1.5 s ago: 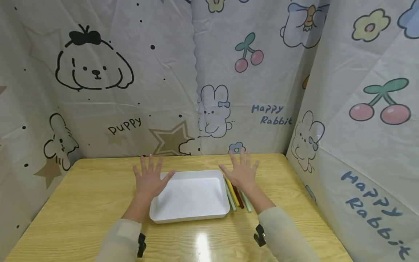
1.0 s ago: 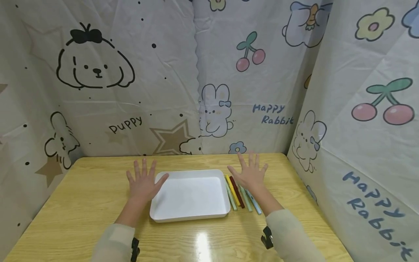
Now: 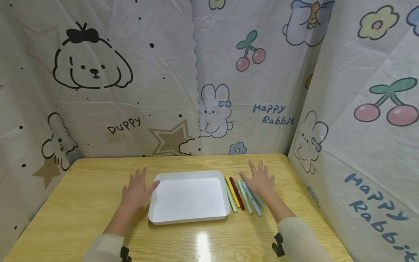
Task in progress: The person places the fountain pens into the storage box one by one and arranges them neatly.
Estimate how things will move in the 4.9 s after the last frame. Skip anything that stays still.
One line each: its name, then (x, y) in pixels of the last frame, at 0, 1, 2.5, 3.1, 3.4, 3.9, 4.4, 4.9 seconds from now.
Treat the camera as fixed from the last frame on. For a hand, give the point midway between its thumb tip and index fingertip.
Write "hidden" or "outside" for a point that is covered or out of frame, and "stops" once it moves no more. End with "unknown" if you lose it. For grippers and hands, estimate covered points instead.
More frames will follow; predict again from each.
light blue fountain pen: (255, 194) (255, 194) (255, 194) (254, 191) (254, 191) (255, 189) (257, 188) (257, 186)
left hand: (153, 172) (150, 179) (157, 185) stops
right hand: (244, 165) (251, 180) (249, 186) (249, 186) (249, 186) (250, 185) stops

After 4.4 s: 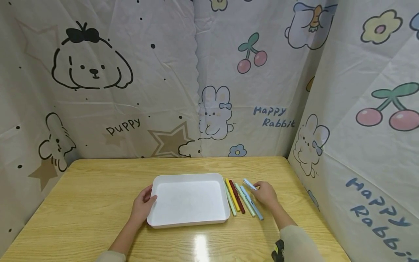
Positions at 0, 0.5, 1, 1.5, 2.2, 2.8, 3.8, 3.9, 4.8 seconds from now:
light blue fountain pen: (257, 191) (257, 189) (255, 187) (253, 186) (246, 187) (240, 189) (228, 191) (227, 192) (217, 198)
right hand: (251, 187) (251, 185) (248, 184) (245, 183) (239, 185) (233, 188) (223, 191) (221, 192) (211, 197)

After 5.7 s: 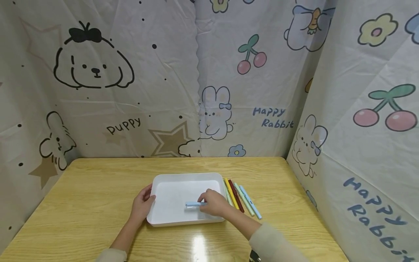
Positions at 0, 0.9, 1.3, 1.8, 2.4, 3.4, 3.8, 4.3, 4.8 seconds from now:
light blue fountain pen: (205, 205) (197, 210) (194, 211) stops
right hand: (200, 203) (192, 209) (190, 210) (186, 212) (185, 213) (187, 213) stops

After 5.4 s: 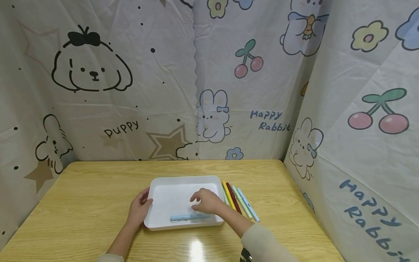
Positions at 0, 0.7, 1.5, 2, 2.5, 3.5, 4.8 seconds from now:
right hand: (192, 203) (204, 191) (223, 186) (236, 185) (243, 189) (241, 193) (243, 195)

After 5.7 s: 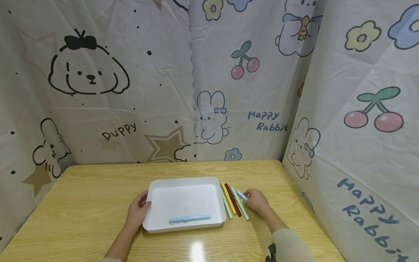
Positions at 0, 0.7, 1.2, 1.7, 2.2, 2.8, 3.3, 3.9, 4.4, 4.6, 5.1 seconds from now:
light blue fountain pen: (251, 203) (253, 200) (254, 198) (252, 197) (249, 196) (247, 195) (245, 195) (242, 194) (240, 194) stops
right hand: (243, 197) (246, 195) (246, 193) (242, 192) (240, 192) (238, 191) (236, 192) (231, 192) (230, 192) stops

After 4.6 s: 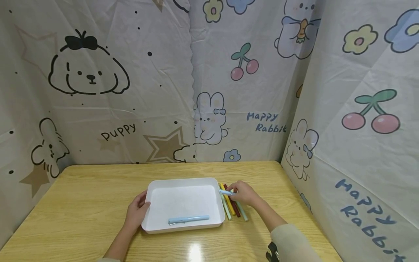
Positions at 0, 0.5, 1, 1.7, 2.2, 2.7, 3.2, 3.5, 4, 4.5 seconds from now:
light blue fountain pen: (238, 195) (236, 195) (232, 194) (226, 195) (220, 196) (214, 197) (209, 198) (206, 199) (203, 202) (200, 204)
right hand: (228, 193) (226, 192) (223, 193) (218, 193) (212, 195) (206, 197) (201, 198) (198, 200) (195, 202) (193, 203)

